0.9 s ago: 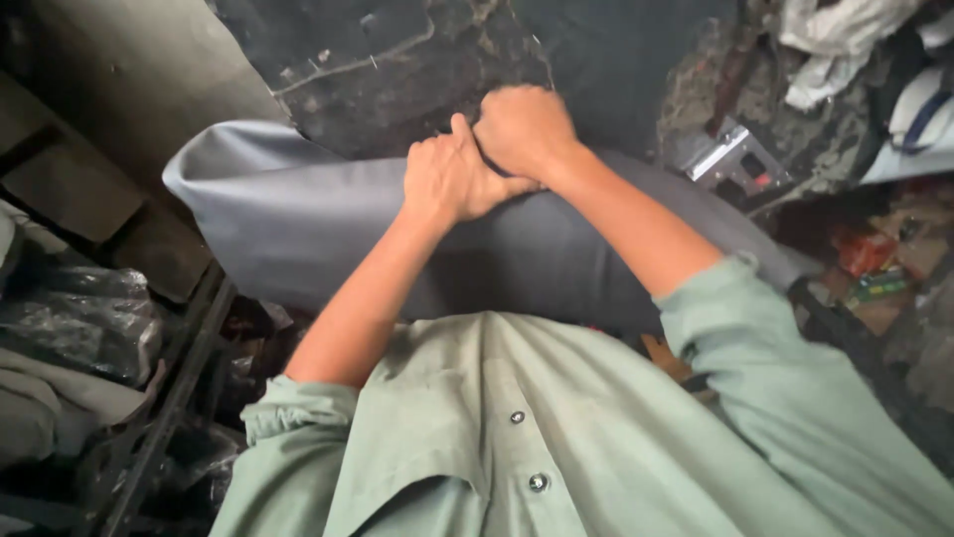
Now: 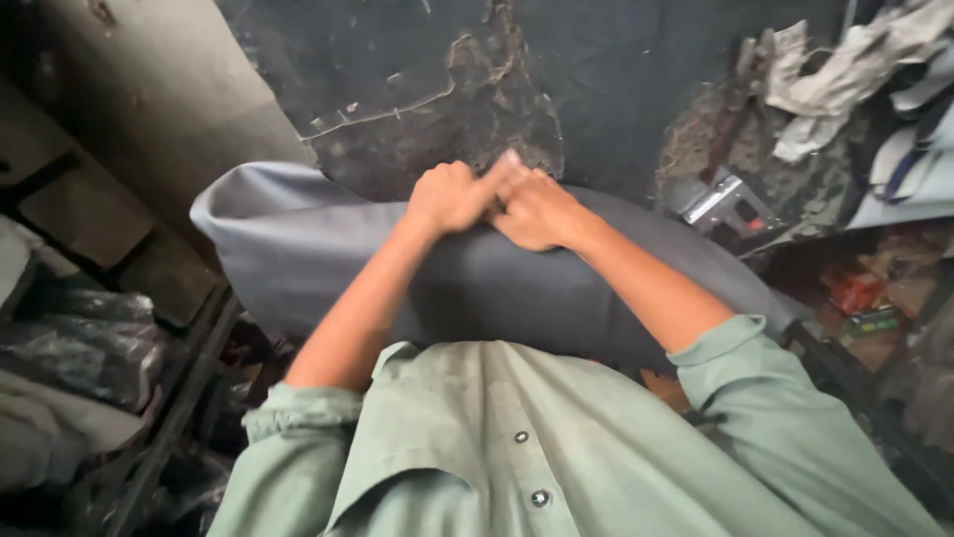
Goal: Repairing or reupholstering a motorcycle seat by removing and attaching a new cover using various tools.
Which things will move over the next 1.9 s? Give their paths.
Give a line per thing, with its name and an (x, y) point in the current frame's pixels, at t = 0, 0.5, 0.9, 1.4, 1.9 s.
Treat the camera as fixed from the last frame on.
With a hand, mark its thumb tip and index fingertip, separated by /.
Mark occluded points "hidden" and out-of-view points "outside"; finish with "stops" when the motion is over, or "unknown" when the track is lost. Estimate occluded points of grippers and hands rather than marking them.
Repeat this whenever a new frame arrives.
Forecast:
motorcycle seat with grey cover: (492, 268) (506, 270) (466, 367) (430, 223) (446, 231)
left hand: (512, 173)/(480, 200) (539, 245)/(477, 195) (478, 397)/(463, 342) (514, 266)/(515, 264) (524, 288)/(517, 260)
right hand: (484, 213)/(493, 194) (498, 176)/(508, 177) (513, 401)/(515, 351) (536, 288)/(538, 285) (691, 196)/(754, 155)

